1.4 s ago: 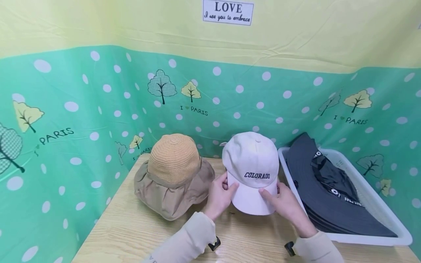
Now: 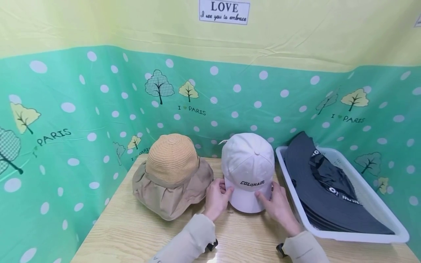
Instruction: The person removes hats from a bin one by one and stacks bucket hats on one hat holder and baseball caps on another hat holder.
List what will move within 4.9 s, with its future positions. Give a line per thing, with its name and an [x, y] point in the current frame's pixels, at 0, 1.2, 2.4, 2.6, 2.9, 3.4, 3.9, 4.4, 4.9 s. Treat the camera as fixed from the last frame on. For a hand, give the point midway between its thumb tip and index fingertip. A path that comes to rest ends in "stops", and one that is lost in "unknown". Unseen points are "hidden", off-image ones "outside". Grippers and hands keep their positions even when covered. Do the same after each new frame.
dark gray bucket hat with lettered band: [328, 186] [328, 186] [328, 186] [328, 186] [325, 179] [325, 178] [325, 178] [325, 176] [323, 172]
left hand: [228, 187] [235, 190] [286, 210] [294, 214] [299, 216] [302, 218] stops
right hand: [265, 187] [286, 196] [303, 194] [303, 198] [304, 203] [303, 204] [303, 200] [302, 194] [302, 190]

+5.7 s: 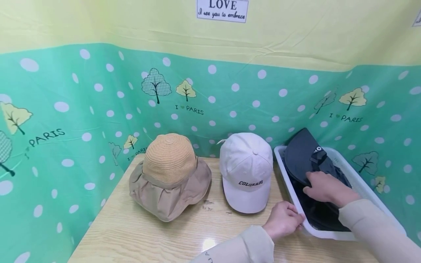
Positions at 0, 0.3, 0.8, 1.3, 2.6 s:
left hand: [301, 217] [301, 217] [302, 218] [300, 213] [302, 187]
right hand: [306, 184] [311, 185] [329, 179] [348, 180] [326, 201]

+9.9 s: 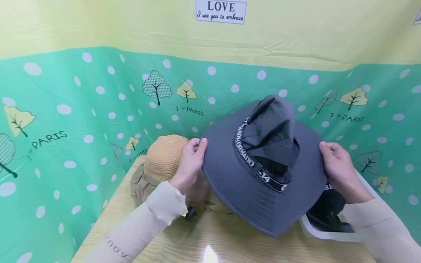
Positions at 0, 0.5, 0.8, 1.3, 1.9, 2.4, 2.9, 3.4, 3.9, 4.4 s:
dark gray bucket hat with lettered band: [266, 159] [228, 155] [209, 153] [180, 155] [166, 159] [166, 166] [170, 174] [171, 178] stops
left hand: [204, 144] [168, 142] [150, 143] [123, 146] [117, 154] [123, 168] [128, 174] [131, 177] stops
right hand: [321, 147] [282, 140] [262, 137] [234, 136] [209, 150] [205, 163] [206, 170] [208, 182] [210, 179] [210, 188]

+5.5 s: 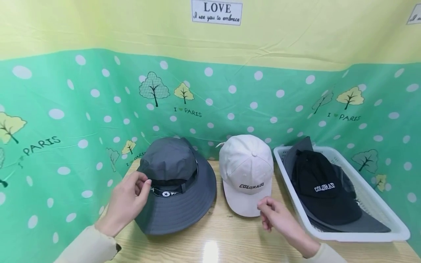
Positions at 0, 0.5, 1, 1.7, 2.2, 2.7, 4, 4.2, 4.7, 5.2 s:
black COLORADO baseball cap: [324, 187] [324, 187] [324, 187] [324, 187] [324, 187] [318, 187] [334, 181] [335, 176] [331, 172] [323, 172]
left hand: [143, 183] [184, 188] [246, 200] [283, 212] [298, 214] [304, 219] [304, 218] [304, 218] [299, 211] [318, 201]
right hand: [256, 208] [284, 197] [299, 179] [305, 170] [302, 172] [299, 177] [336, 164] [344, 162] [347, 160] [338, 160]

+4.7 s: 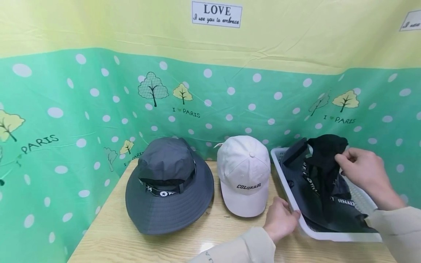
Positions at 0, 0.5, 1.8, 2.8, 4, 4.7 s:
black COLORADO baseball cap: [327, 172] [320, 172] [310, 178] [256, 134] [247, 155] [246, 173]
left hand: [295, 212] [315, 201] [294, 190] [235, 136] [223, 156] [223, 173]
right hand: [342, 161] [334, 161] [328, 189] [281, 141] [269, 165] [266, 184]

